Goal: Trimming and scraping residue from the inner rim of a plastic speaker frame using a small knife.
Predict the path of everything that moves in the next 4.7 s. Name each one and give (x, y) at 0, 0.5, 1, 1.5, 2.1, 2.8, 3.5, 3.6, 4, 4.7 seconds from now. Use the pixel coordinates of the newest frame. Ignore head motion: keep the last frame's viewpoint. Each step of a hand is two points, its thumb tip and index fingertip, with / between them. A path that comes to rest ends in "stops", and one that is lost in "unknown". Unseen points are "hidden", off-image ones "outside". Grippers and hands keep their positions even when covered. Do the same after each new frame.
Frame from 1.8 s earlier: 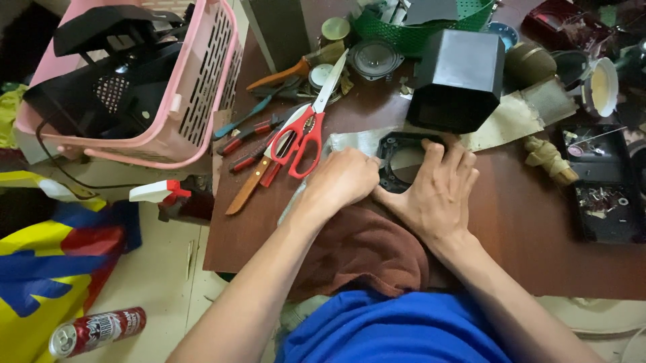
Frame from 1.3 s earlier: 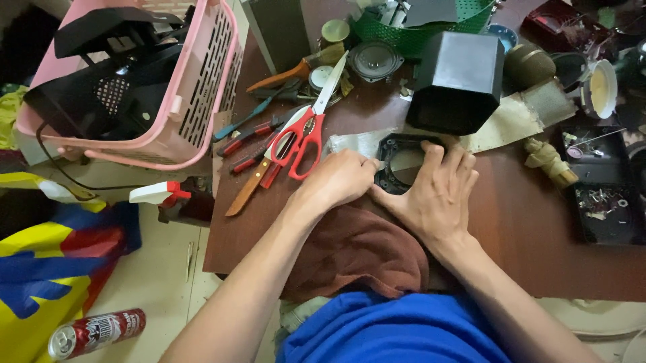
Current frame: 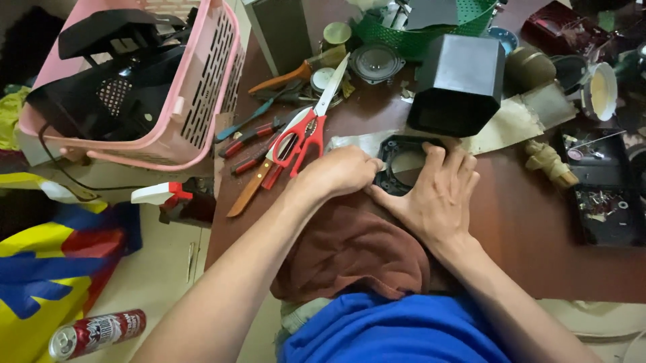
black plastic speaker frame: (409, 164) (409, 165) (409, 165) (415, 163) (415, 148) (408, 154) (441, 170) (441, 169) (425, 172) (425, 163)
small white craft knife: hidden hidden hidden hidden hidden (367, 177) (378, 199) (384, 201) (376, 223) (369, 204)
left hand: (377, 162)/(369, 177) (379, 164)/(369, 186) (381, 164)/(367, 175) (383, 164)/(372, 166) (347, 163)/(350, 168) (364, 177)/(366, 182) (381, 205)/(375, 199) (388, 206)/(381, 200) (389, 224)/(378, 213) (365, 204)/(363, 198)
right hand: (371, 193)/(427, 152) (371, 194)/(427, 150) (373, 194)/(426, 153) (377, 196)/(426, 151) (473, 127)/(418, 152) (442, 145)/(426, 143) (444, 173)/(475, 172) (440, 178)/(482, 160) (410, 185)/(432, 154) (391, 184)/(395, 153)

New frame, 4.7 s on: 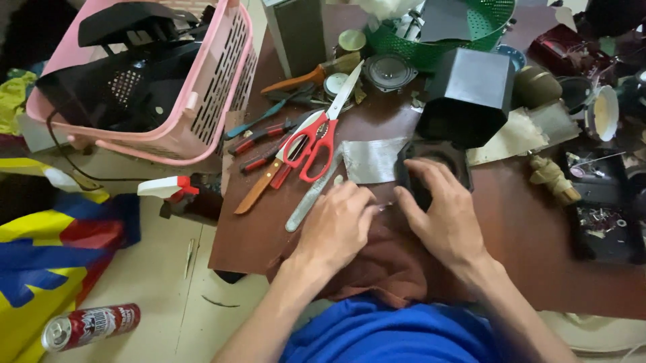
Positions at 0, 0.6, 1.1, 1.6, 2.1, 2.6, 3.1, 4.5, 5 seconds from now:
black plastic speaker frame: (434, 171) (431, 172) (424, 184) (440, 175) (441, 173) (443, 173) (447, 164) (412, 165) (409, 167)
small white craft knife: (383, 207) (346, 203) stops
wooden-handled knife: (266, 176) (266, 176) (283, 172) (281, 200) (347, 206) (347, 200) (357, 191) (337, 156) (332, 182)
left hand: (372, 207)/(370, 202) (293, 185)/(283, 166) (284, 182)/(272, 164) (269, 211)/(263, 207) (377, 191)/(368, 199) (373, 190)/(377, 186) (410, 176)/(412, 185) (346, 151)/(355, 131) (343, 151)/(364, 145)
right hand: (399, 190)/(406, 160) (412, 193)/(463, 146) (437, 166)/(463, 159) (473, 154)/(465, 155) (478, 163)/(475, 161) (480, 167)/(480, 159) (477, 158)/(471, 151) (430, 169)/(441, 176) (382, 207)/(454, 140)

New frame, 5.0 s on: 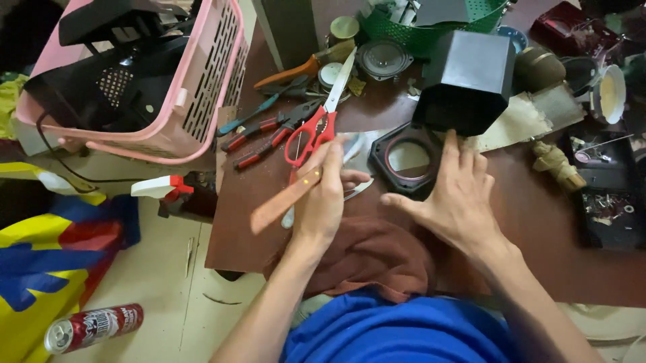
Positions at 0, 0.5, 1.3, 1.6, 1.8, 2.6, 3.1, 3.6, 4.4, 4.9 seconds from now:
black plastic speaker frame: (408, 159) (417, 160) (410, 176) (406, 176) (406, 184) (413, 185) (412, 186) (409, 176) (408, 182) (408, 176)
wooden-handled knife: (308, 184) (335, 183) (333, 195) (342, 193) (342, 199) (345, 197) (366, 182) (415, 249) (351, 154) (335, 158)
left hand: (336, 146)/(359, 138) (375, 156)/(371, 185) (376, 162)/(378, 170) (387, 182)/(388, 173) (386, 167)/(390, 166) (384, 179)/(392, 172) (391, 173)/(400, 173) (396, 188)/(400, 189) (382, 165)/(388, 166) (371, 169)/(374, 170)
right hand: (380, 201)/(454, 129) (398, 199)/(455, 128) (379, 216)/(452, 144) (401, 189)/(423, 134) (409, 169)/(415, 145) (421, 155)/(420, 148) (422, 156)/(418, 152) (421, 156)/(422, 150) (421, 157)/(420, 150) (432, 154)/(434, 141)

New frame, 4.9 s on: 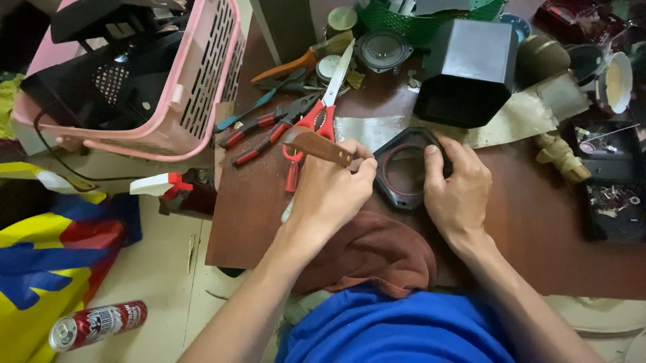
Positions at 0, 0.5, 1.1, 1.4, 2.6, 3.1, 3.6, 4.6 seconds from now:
black plastic speaker frame: (408, 169) (410, 168) (410, 164) (409, 163) (410, 161) (416, 158) (418, 157) (411, 155)
wooden-handled knife: (333, 152) (339, 150) (303, 153) (300, 158) (310, 172) (335, 178) (317, 137) (295, 156)
left hand: (370, 163)/(373, 164) (371, 163)/(377, 164) (358, 158)/(362, 155) (354, 157)/(354, 155) (366, 162)/(367, 158) (378, 163)/(382, 161) (372, 150)/(373, 148) (356, 143)/(355, 142)
right hand: (432, 147)/(434, 134) (437, 147)/(437, 133) (442, 146)/(442, 134) (439, 147)/(440, 134) (442, 145)/(443, 133) (448, 145)/(455, 136) (453, 144)/(459, 145) (426, 153)/(454, 130)

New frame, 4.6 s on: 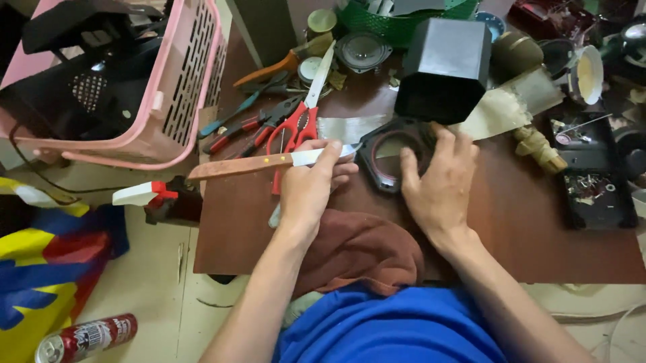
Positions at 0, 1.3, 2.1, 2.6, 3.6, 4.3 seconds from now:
wooden-handled knife: (278, 160) (300, 190) (350, 190) (299, 139) (299, 138) (325, 170)
left hand: (338, 145)/(337, 143) (349, 150)/(356, 153) (379, 161)/(374, 169) (364, 146)/(364, 154) (364, 146)/(363, 157) (373, 154)/(373, 164)
right hand: (408, 151)/(434, 127) (359, 197)/(400, 135) (370, 180)/(402, 138) (359, 196)/(406, 138) (359, 196)/(404, 137) (362, 190)/(404, 137)

